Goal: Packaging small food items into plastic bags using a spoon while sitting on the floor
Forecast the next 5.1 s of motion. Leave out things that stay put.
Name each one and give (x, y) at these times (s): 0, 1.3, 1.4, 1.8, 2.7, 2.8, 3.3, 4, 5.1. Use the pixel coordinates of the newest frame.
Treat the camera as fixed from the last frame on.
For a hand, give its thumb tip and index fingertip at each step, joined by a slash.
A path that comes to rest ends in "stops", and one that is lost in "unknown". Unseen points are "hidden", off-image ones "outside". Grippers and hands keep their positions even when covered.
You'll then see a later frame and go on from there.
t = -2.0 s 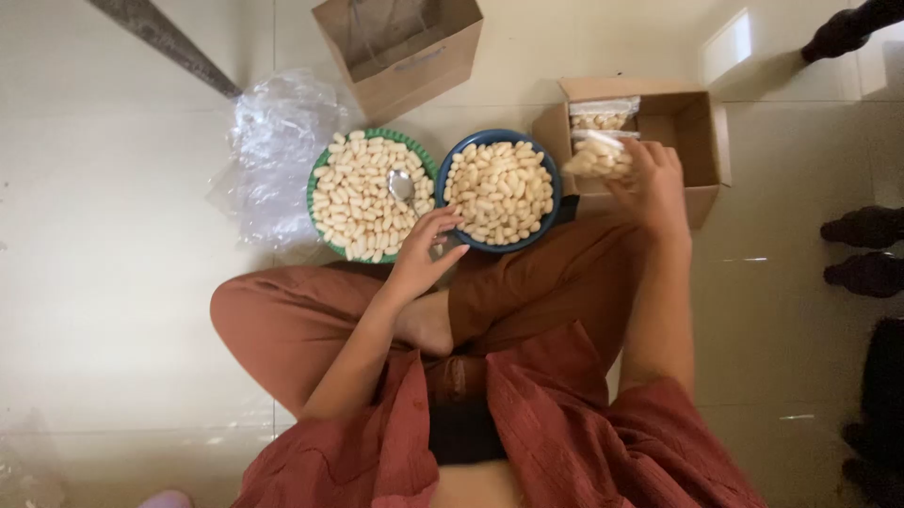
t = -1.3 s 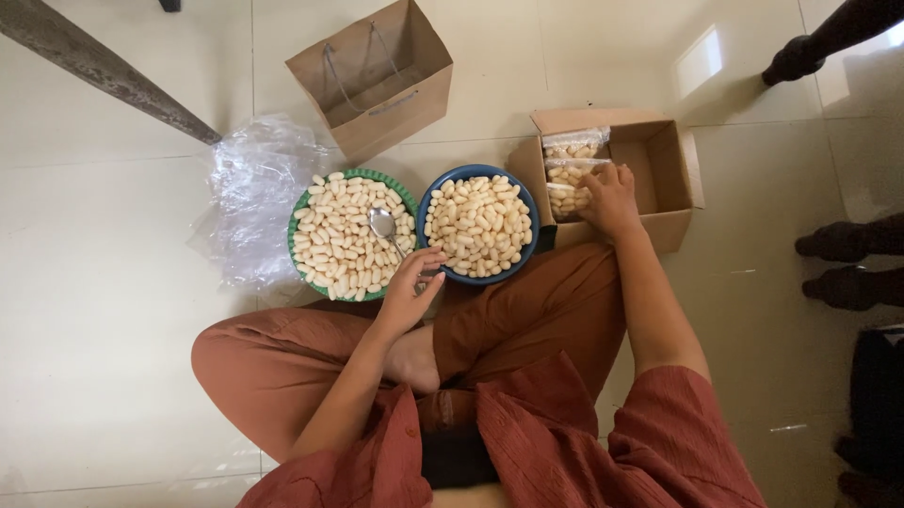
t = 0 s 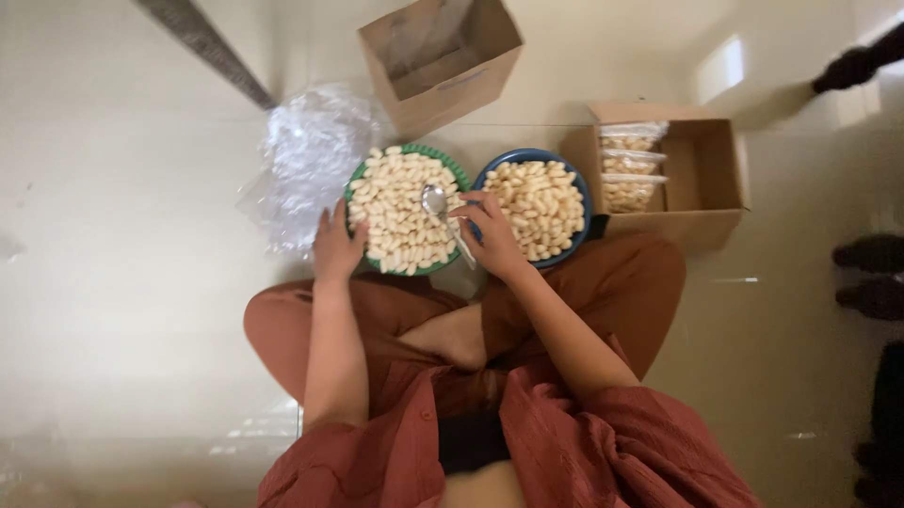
empty clear plastic bag: hidden (286, 213) (287, 213) (454, 234) (485, 220) (470, 224) (479, 271) (457, 273) (479, 308)
left hand: (365, 225)/(343, 201) (309, 237)/(247, 221) (306, 239)/(244, 221) (475, 281)/(454, 226) (449, 244)/(443, 239) (449, 247)/(443, 239) (489, 294)/(499, 292) (473, 308)/(477, 293) (495, 355)/(507, 354)
right hand: (461, 221)/(448, 213) (455, 242)/(444, 237) (455, 245)/(444, 237) (471, 290)/(466, 229) (498, 261)/(486, 257) (494, 250)/(481, 248) (499, 247)/(494, 242) (463, 240)/(469, 248) (466, 268)/(456, 271)

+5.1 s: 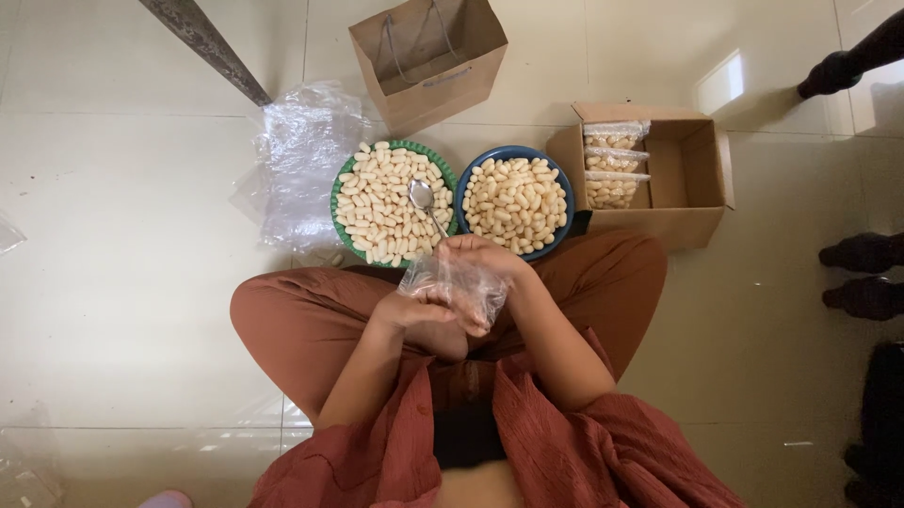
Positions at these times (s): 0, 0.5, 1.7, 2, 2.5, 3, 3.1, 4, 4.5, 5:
empty clear plastic bag: (455, 289) (448, 293) (437, 260) (440, 243) (449, 255) (456, 265) (455, 268) (437, 222) (437, 222) (453, 254)
left hand: (467, 333)/(479, 332) (455, 337)/(471, 330) (434, 267)/(442, 267) (410, 230)/(417, 243) (416, 246)/(409, 228) (416, 268)/(418, 235) (414, 272)/(421, 228) (442, 256)/(428, 243) (425, 244)/(399, 242) (416, 260)/(429, 249)
right hand: (444, 252)/(435, 255) (439, 255)/(430, 259) (472, 267)/(449, 240) (476, 255)/(450, 227) (479, 258)/(458, 221) (490, 263)/(455, 230) (491, 267)/(455, 236) (473, 244)/(452, 202) (472, 248)/(445, 208) (489, 270)/(463, 206)

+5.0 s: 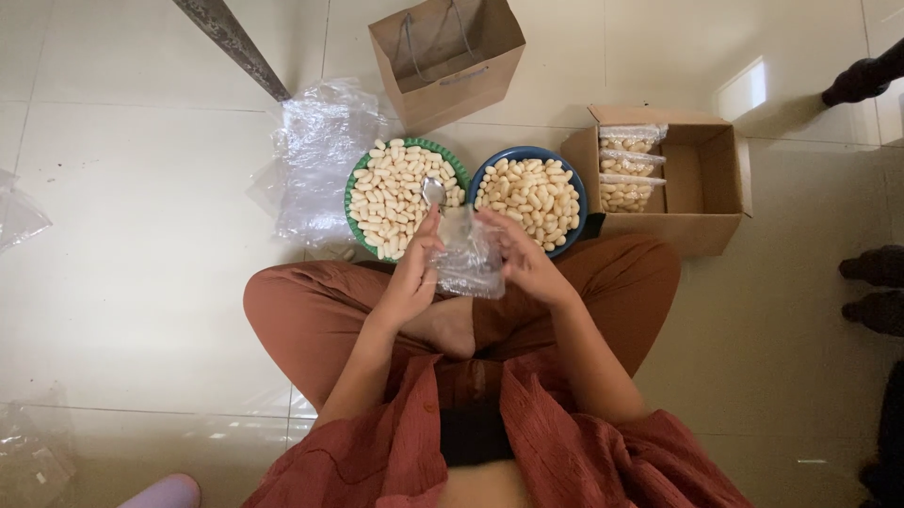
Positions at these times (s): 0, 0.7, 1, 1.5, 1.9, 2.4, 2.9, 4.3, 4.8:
empty clear plastic bag: (468, 254) (470, 292) (453, 308) (451, 315) (449, 313) (452, 303) (440, 303) (453, 280) (461, 300)
left hand: (430, 259)/(444, 248) (450, 267)/(455, 253) (446, 270)/(440, 255) (444, 278)/(439, 264) (441, 271)/(434, 258) (436, 270)/(433, 255) (432, 270)/(425, 265) (434, 275)/(437, 245) (441, 274)/(441, 256)
right hand: (504, 272)/(479, 207) (477, 261)/(454, 238) (473, 282)/(475, 266) (470, 286)/(475, 278) (473, 277)/(487, 275) (475, 275)/(481, 271) (473, 282)/(499, 276) (476, 268)/(494, 253) (468, 277)/(498, 275)

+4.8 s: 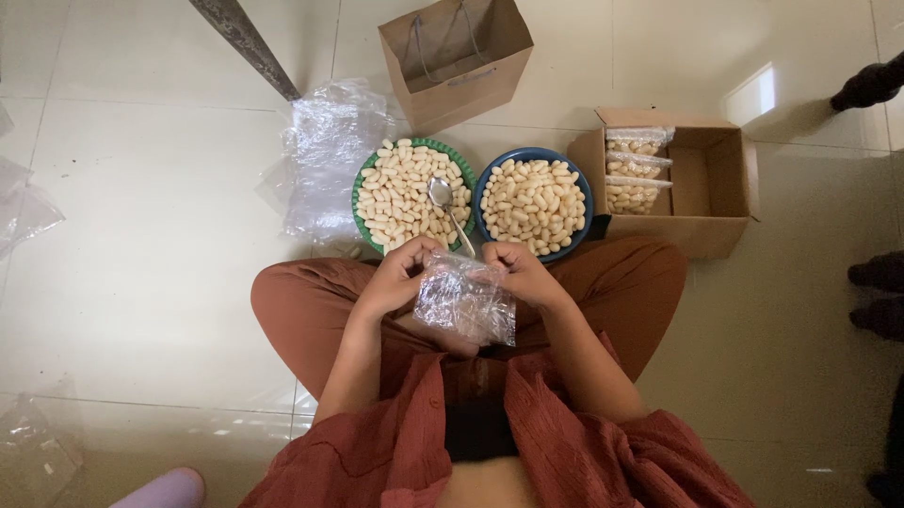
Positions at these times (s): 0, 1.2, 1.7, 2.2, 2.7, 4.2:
empty clear plastic bag: (465, 298) (454, 294) (458, 288) (460, 272) (465, 258) (457, 255)
left hand: (446, 272)/(446, 253) (432, 262)/(425, 256) (434, 265)/(428, 253) (425, 252)/(419, 240) (403, 244)/(426, 234) (432, 248)/(419, 248)
right hand: (472, 275)/(502, 273) (482, 260)/(510, 266) (482, 260)/(499, 244) (491, 242)/(491, 212) (487, 241)/(497, 216) (465, 276)/(480, 267)

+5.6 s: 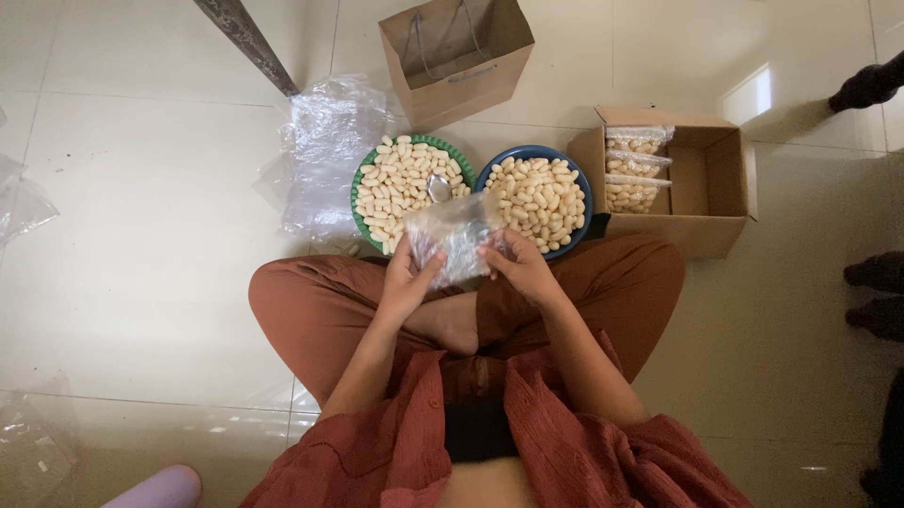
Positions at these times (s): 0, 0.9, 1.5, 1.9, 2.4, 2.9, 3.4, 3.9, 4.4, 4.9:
empty clear plastic bag: (455, 238) (450, 225) (463, 217) (460, 208) (461, 211) (476, 206) (469, 243) (471, 243) (444, 232) (452, 236)
left hand: (444, 252)/(434, 239) (435, 257)/(441, 252) (453, 263)/(456, 253) (427, 246)/(420, 230) (426, 247)/(430, 225) (438, 244)/(442, 222) (416, 236)/(425, 218) (445, 256)/(446, 236) (433, 252)/(427, 250) (454, 283)/(424, 238)
right hand: (479, 250)/(481, 248) (462, 265)/(464, 233) (504, 239)/(500, 212) (502, 238)/(496, 208) (503, 233)/(492, 203) (518, 226)/(499, 213) (512, 226)/(542, 172) (517, 212)/(513, 215) (432, 268)/(450, 220) (491, 236)/(469, 221)

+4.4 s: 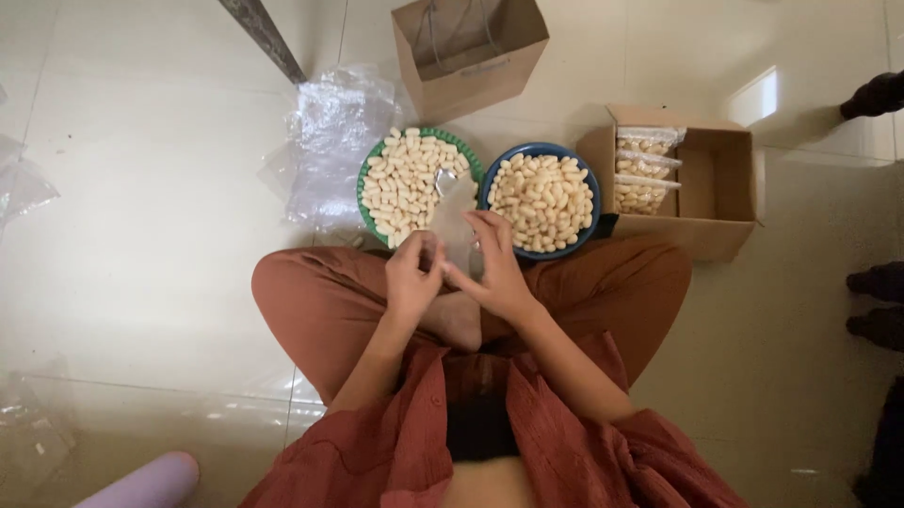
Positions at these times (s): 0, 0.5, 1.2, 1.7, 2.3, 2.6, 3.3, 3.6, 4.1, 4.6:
empty clear plastic bag: (455, 226) (463, 230) (422, 255) (402, 251) (420, 252) (417, 253) (423, 260) (423, 259) (424, 257) (315, 229)
metal spoon: (451, 190) (451, 190) (451, 190) (456, 201) (455, 183) (445, 170) (410, 112) (424, 123) (431, 152) (434, 190)
left hand: (442, 246)/(436, 243) (463, 278)/(434, 231) (446, 268)/(395, 237) (428, 263)/(371, 233) (442, 268)/(402, 231) (440, 270)/(398, 233) (446, 276)/(411, 236) (446, 276)/(409, 235) (448, 272)/(411, 234) (349, 224)/(268, 215)
right hand: (441, 262)/(462, 215) (502, 232)/(480, 215) (462, 220)/(448, 206) (470, 249)/(480, 234) (481, 177)/(478, 176) (470, 154)/(461, 163) (460, 100)/(445, 101) (479, 112)/(464, 113) (469, 170)/(457, 169) (456, 232)/(459, 218)

